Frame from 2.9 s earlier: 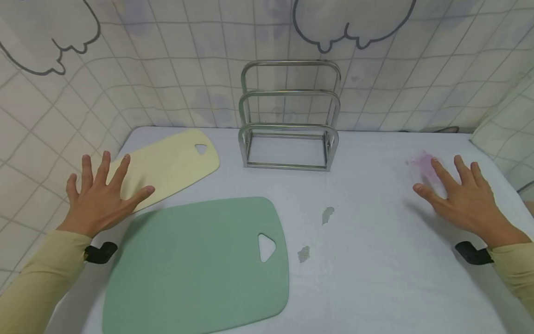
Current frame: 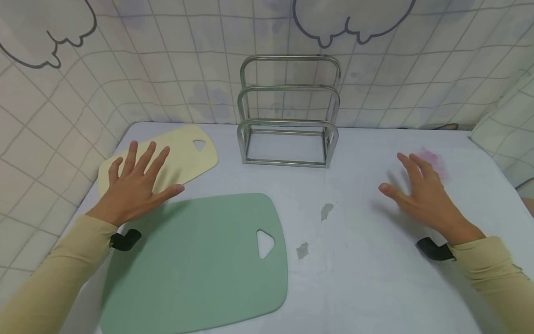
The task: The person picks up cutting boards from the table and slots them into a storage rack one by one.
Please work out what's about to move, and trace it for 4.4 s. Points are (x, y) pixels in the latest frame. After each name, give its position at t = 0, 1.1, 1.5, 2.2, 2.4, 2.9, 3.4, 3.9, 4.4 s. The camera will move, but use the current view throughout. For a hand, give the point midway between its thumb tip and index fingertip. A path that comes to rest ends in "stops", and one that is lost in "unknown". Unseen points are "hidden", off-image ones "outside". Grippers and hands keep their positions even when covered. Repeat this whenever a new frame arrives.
right hand: (384, 170) (370, 175) (364, 177) (354, 180) (351, 182) (343, 187) (336, 190) (330, 192) (323, 196)

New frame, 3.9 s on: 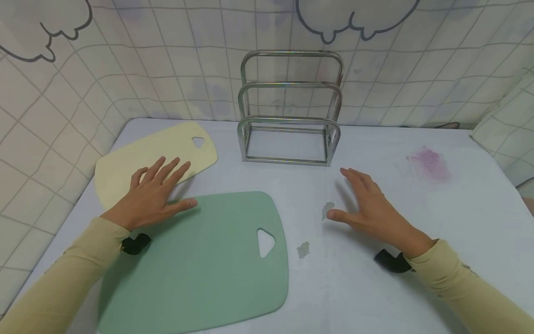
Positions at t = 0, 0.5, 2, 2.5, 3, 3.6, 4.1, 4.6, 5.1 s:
right hand: (331, 191) (324, 195) (307, 205) (303, 208) (300, 211) (297, 214) (294, 215) (289, 222) (283, 228)

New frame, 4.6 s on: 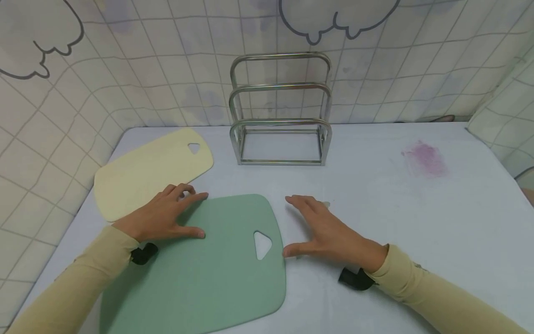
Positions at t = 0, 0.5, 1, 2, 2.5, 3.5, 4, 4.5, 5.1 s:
right hand: (283, 223) (278, 229) (276, 232) (275, 236) (276, 236) (276, 229) (276, 232) (277, 237) (280, 236)

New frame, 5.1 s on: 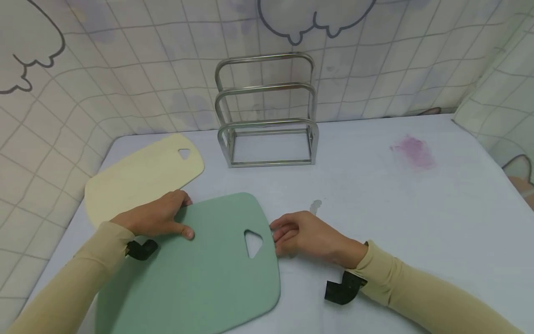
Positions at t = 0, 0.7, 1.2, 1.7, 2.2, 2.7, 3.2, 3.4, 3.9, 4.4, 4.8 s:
large green cutting board: (189, 266) (191, 264) (193, 264) (196, 263) (200, 261) (202, 261) (203, 259) stops
left hand: (195, 219) (195, 216) (196, 215) (199, 214) (200, 214) (201, 213) (201, 211) (200, 211) (194, 208) stops
right hand: (272, 237) (272, 233) (273, 232) (276, 228) (277, 226) (279, 223) (278, 220) (277, 219) (273, 220) (270, 222) (271, 226)

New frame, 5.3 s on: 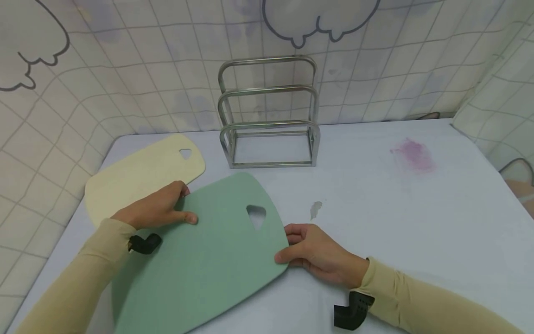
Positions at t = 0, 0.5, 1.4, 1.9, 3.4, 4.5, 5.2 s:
large green cutting board: (200, 253) (199, 252) (203, 250) (206, 249) (216, 250) (218, 246) (215, 242)
right hand: (273, 244) (273, 242) (273, 238) (277, 231) (291, 224) (294, 221) (292, 211)

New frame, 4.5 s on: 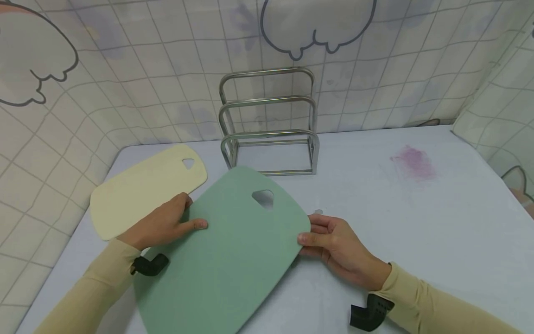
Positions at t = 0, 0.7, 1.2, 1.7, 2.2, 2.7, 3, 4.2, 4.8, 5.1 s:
large green cutting board: (219, 253) (216, 249) (213, 248) (213, 248) (214, 248) (220, 247) (223, 244) (235, 244) stops
left hand: (202, 214) (195, 213) (192, 212) (190, 212) (191, 211) (194, 212) (195, 212) (195, 214) stops
right hand: (294, 228) (291, 219) (290, 220) (288, 227) (287, 224) (290, 217) (291, 216) (297, 211) stops

